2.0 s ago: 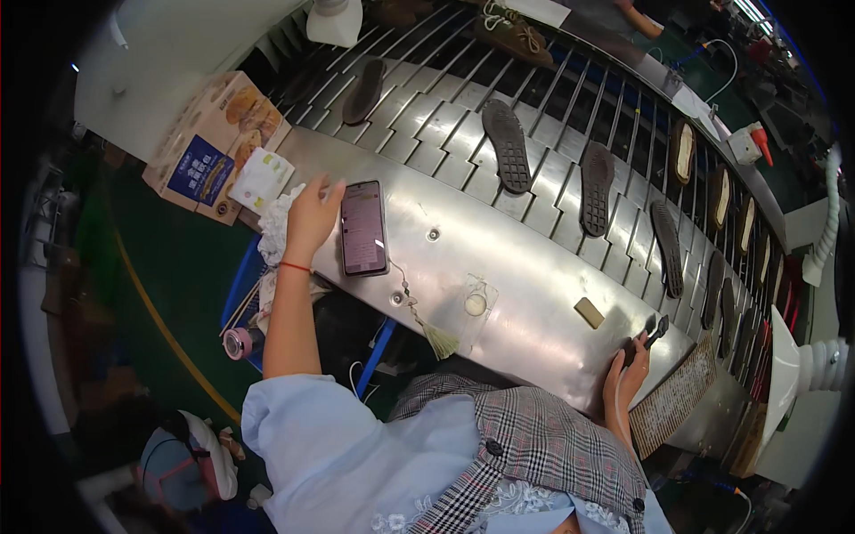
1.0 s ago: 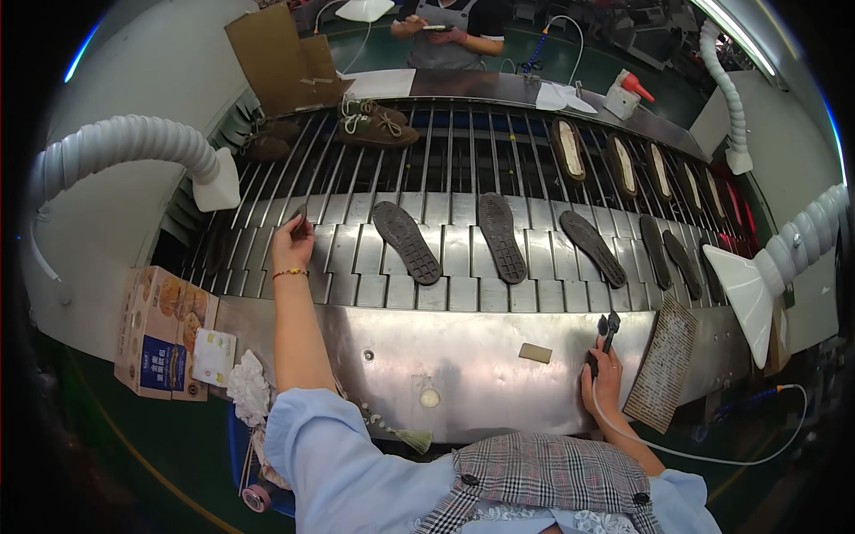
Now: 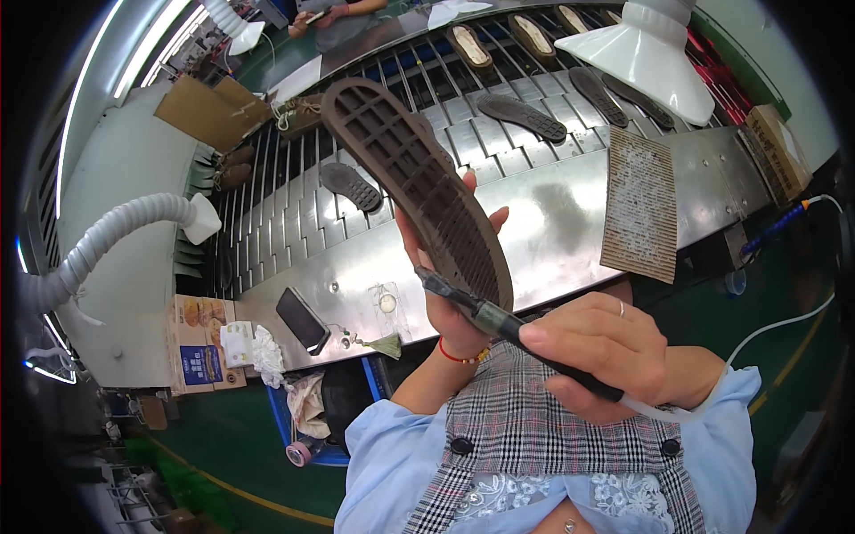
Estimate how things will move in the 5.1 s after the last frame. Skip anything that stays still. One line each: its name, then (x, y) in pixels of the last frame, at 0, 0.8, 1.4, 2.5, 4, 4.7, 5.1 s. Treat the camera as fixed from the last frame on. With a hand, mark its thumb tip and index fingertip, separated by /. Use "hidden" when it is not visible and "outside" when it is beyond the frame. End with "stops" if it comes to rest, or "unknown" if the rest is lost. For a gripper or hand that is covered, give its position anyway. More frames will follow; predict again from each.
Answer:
black glue brush with feed tube: (514, 330) (497, 347) (510, 343) (561, 294) (472, 335) (470, 368) (475, 365)
dark brown rubber shoe sole: (421, 190) (329, 230) (427, 236) (462, 277) (369, 238) (324, 257) (356, 260)
left hand: (417, 257)/(393, 194) (291, 298)/(297, 206) (357, 238)/(424, 193) (371, 265)/(429, 259) (362, 263)/(404, 203) (292, 274)/(305, 212) (315, 256)/(328, 220)
right hand: (546, 359)/(533, 312) (536, 381)/(513, 350) (560, 370)/(529, 351) (628, 339)/(600, 311) (506, 366)/(486, 332) (516, 388)/(489, 365) (517, 388)/(488, 372)

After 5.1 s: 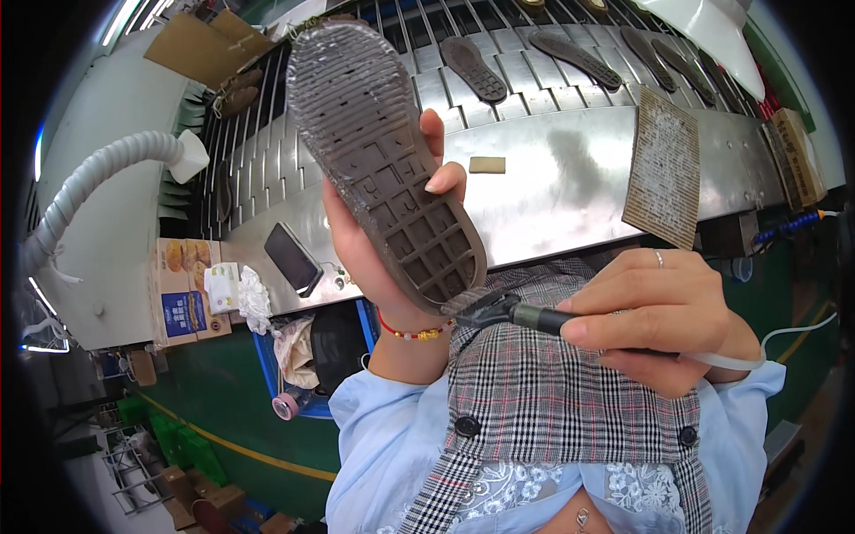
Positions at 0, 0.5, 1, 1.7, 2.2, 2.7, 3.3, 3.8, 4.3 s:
black glue brush with feed tube: (550, 322) (584, 341) (615, 329) (646, 238) (656, 160) (556, 131) (583, 157) (578, 154) (515, 100)
dark brown rubber shoe sole: (382, 174) (473, 183) (511, 211) (512, 218) (562, 196) (335, 123) stops
dark brown rubber shoe sole: (223, 194) (223, 194) (223, 194) (223, 194) (223, 194) (223, 194) (223, 194) (130, 189) (295, 165)
left hand: (326, 166)/(354, 113) (404, 152)/(481, 110) (437, 161)/(541, 147) (397, 175)/(527, 172) (415, 152)/(507, 161) (247, 160)/(258, 163) (245, 203)/(231, 211) (232, 199)/(235, 199) (228, 204)/(244, 143)
right hand: (597, 354)/(574, 333) (632, 364)/(616, 355) (682, 341)/(652, 346) (719, 295)/(693, 276) (722, 195)/(690, 149) (578, 142)/(564, 121) (592, 197)/(580, 185) (589, 196)/(576, 185) (540, 142)/(526, 92)

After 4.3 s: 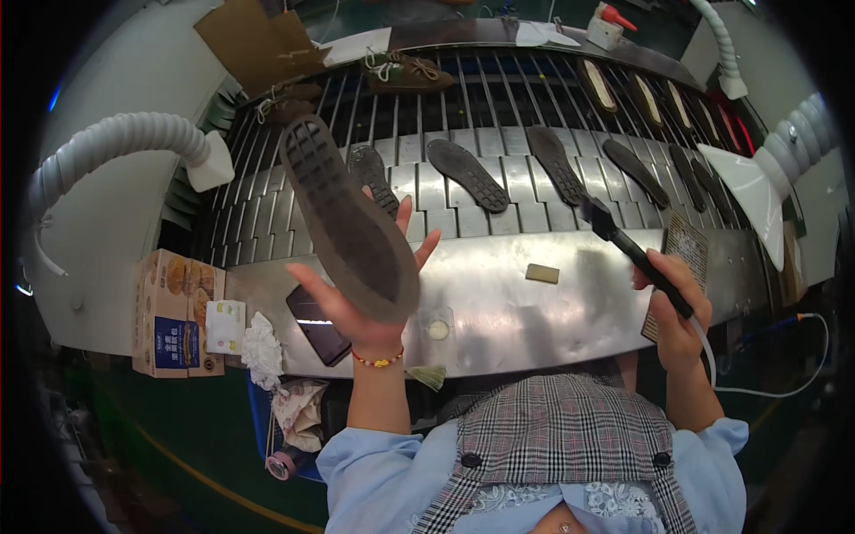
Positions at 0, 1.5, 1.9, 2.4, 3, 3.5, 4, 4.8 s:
black glue brush with feed tube: (639, 258) (641, 421) (634, 455) (654, 415) (675, 411) (699, 384) (646, 339) (619, 412)
dark brown rubber shoe sole: (347, 220) (582, 340) (599, 339) (601, 356) (605, 368) (621, 370) (572, 332) (561, 319)
left hand: (302, 262)/(339, 193) (435, 344)/(500, 241) (517, 280)/(595, 251) (533, 287)/(599, 296) (510, 297)/(576, 302) (506, 329)/(577, 324) (541, 313)/(577, 294) (518, 316)/(567, 279)
right hand: (650, 299)/(648, 253) (661, 442)/(660, 425) (667, 455)/(656, 454) (686, 435)/(671, 430) (713, 421)/(692, 429) (736, 411)/(721, 401) (682, 322)/(653, 328) (636, 425)/(631, 406)

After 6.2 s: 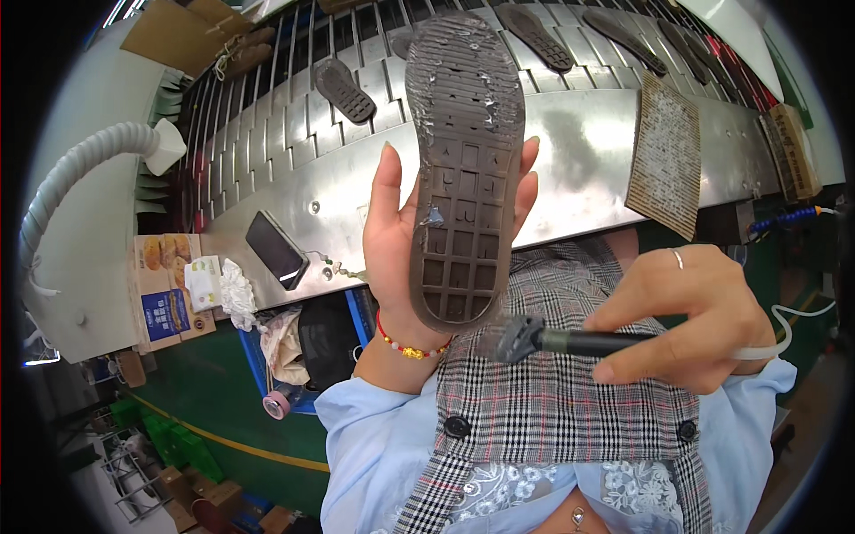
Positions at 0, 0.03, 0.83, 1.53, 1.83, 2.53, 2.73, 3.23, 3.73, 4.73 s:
black glue brush with feed tube: (577, 343) (584, 345) (638, 294) (717, 230) (608, 226) (555, 176) (504, 189) (522, 93) (616, 109) (748, 241)
dark brown rubber shoe sole: (464, 174) (467, 173) (519, 200) (509, 190) (482, 160) (450, 151) (438, 138) (267, 124) (285, 120) (285, 120)
left hand: (385, 152)/(491, 118) (390, 151)/(498, 123) (392, 170)/(522, 160) (397, 193)/(501, 167) (418, 187)/(479, 143) (396, 185)/(441, 139) (395, 165)/(441, 131) (244, 146)/(253, 142) (213, 204)/(197, 216) (230, 200)/(203, 191)
right hand: (636, 355)/(620, 356) (641, 356)/(624, 359) (710, 323)/(682, 324) (781, 260)/(758, 241) (667, 232)/(640, 199) (613, 161)/(573, 166) (573, 141)/(532, 151) (558, 76)/(531, 79) (661, 115)/(629, 101) (761, 251)/(750, 233)

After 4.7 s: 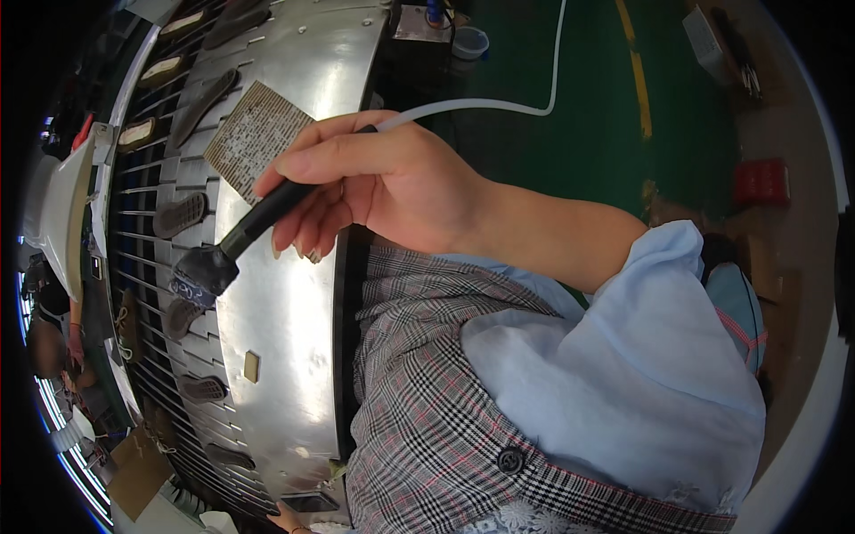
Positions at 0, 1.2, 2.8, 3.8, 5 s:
black glue brush with feed tube: (265, 216) (196, 178) hidden (198, 480) outside
dark brown rubber shoe sole: (257, 510) (257, 510) (250, 499) (195, 491) outside
left hand: (271, 495)/(260, 508) (272, 486)/(275, 500) (262, 497)/(270, 512) (208, 473)/(179, 448) outside/(191, 512)
right hand: (296, 156)/(262, 193) (203, 144)/(187, 174) (192, 157)/(189, 169) (191, 480)/(184, 468) outside

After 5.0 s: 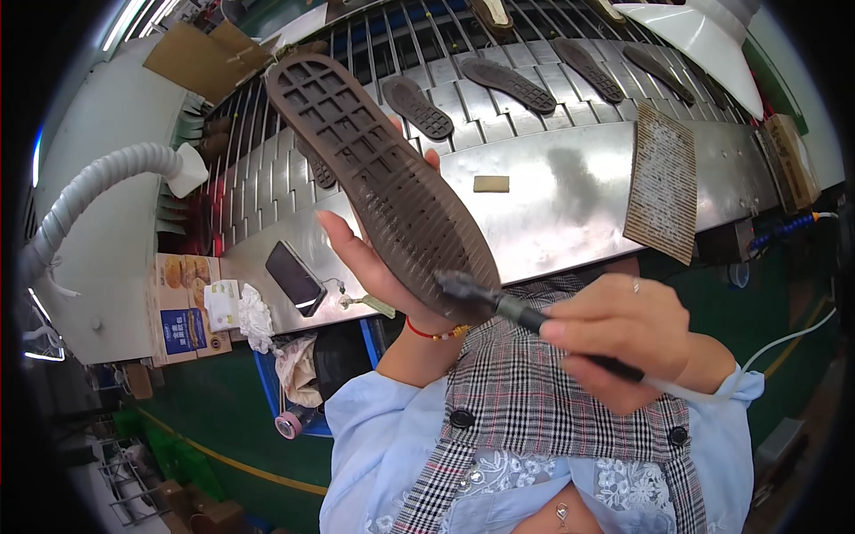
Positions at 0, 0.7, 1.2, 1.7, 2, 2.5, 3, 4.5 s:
black glue brush with feed tube: (532, 319) (532, 333) (578, 281) (635, 207) (568, 201) (558, 230) (527, 269) (547, 320)
dark brown rubber shoe sole: (385, 187) (449, 211) (469, 225) (467, 237) (435, 224) (472, 227) (422, 195) (437, 207)
left hand: (315, 218)/(351, 135) (387, 179)/(470, 153) (391, 185)/(486, 168) (401, 214)/(468, 181) (409, 203)/(490, 188) (458, 209)/(493, 189) (375, 202)/(434, 159) (390, 168)/(442, 131)
right hand: (567, 360)/(553, 336) (583, 335)/(564, 335) (628, 313)/(611, 304) (720, 245)/(686, 205) (636, 179)/(591, 176) (595, 219)/(571, 217) (559, 295)/(544, 262) (585, 339)/(567, 351)

